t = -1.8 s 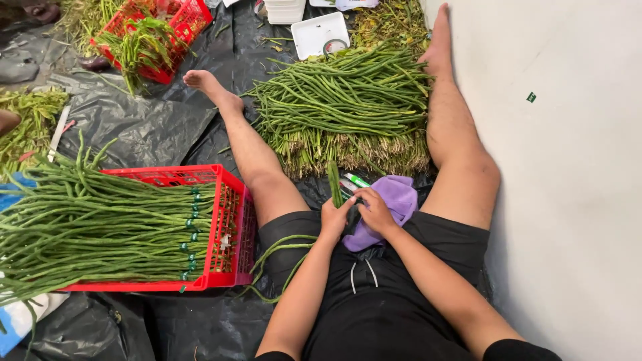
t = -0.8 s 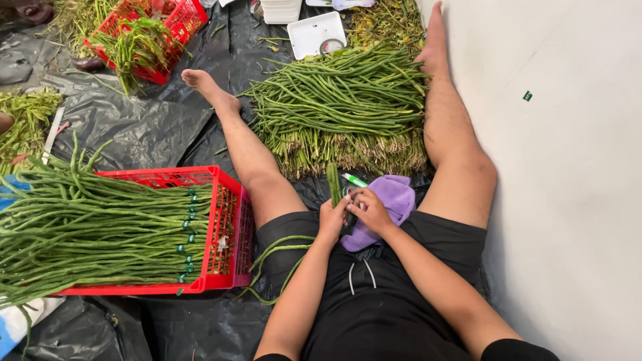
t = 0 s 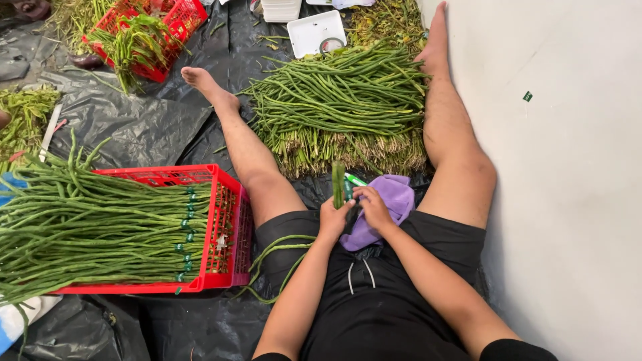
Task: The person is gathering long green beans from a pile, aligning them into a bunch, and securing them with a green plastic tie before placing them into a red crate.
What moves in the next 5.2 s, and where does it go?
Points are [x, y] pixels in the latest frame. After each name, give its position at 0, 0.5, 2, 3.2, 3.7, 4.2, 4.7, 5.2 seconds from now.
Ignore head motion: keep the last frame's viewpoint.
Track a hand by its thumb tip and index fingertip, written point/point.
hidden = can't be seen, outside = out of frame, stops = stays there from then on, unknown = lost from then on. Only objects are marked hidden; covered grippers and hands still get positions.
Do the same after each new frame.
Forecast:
small bunch of long green beans: [338, 195] [346, 196] [336, 193] [352, 198] stops
roll of green printed tape: [349, 193] [357, 191] [350, 193] [361, 198] stops
left hand: [353, 200]/[348, 202] [359, 205]/[356, 202] [349, 197]/[348, 197] [362, 210]/[359, 205] stops

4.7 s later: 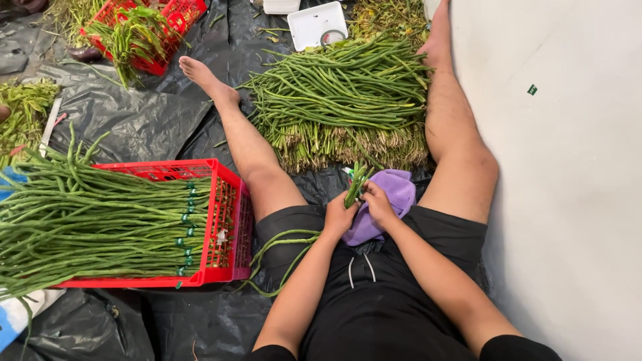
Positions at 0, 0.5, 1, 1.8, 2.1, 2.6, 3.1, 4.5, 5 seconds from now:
small bunch of long green beans: [351, 195] [350, 194] [349, 193] [348, 192] [351, 195] [353, 196] [351, 195] [335, 190] [332, 189]
roll of green printed tape: [361, 192] [361, 190] [361, 187] [359, 187] [361, 194] [362, 194] [361, 191] [349, 193] [347, 192]
left hand: [360, 205]/[358, 200] [359, 203]/[357, 195] [358, 200]/[356, 197] [357, 203]/[355, 198] [357, 206]/[356, 200] [359, 208]/[359, 199] [357, 204]/[356, 199] [345, 188]/[345, 195] [343, 189]/[343, 196]
right hand: [360, 196]/[356, 189] [357, 197]/[356, 186] [352, 198]/[357, 190] [354, 194]/[355, 185] [358, 185]/[357, 181] [360, 185]/[358, 178] [357, 200]/[357, 188] [353, 191]/[352, 201] [350, 200]/[345, 200]

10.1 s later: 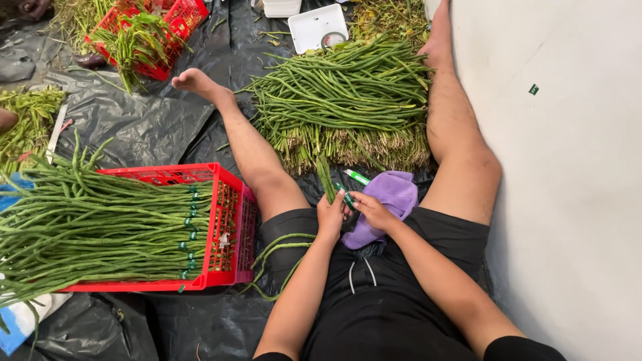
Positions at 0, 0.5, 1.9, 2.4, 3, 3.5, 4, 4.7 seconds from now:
roll of green printed tape: [346, 198] [348, 198] [348, 197] [372, 144] [372, 142] [360, 180] [351, 194] [344, 201]
right hand: [351, 204]/[339, 197] [356, 204]/[342, 197] [355, 207]/[343, 198] [380, 164]/[376, 131] [378, 166]/[372, 132] [370, 190]/[360, 173] [360, 205]/[349, 188] [351, 201]/[346, 198]

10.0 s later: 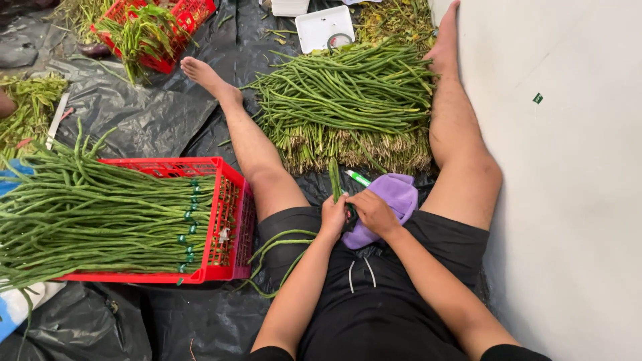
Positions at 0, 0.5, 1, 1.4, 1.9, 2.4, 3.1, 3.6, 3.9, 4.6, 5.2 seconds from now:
right hand: [354, 202]/[348, 199] [352, 202]/[346, 200] [354, 202]/[348, 196] [354, 197]/[348, 194] [351, 199]/[347, 197] [355, 198]/[350, 199] [350, 197]/[350, 196] [351, 195]/[352, 195] [398, 203]/[409, 186] [363, 202]/[366, 182] [351, 203]/[348, 194]

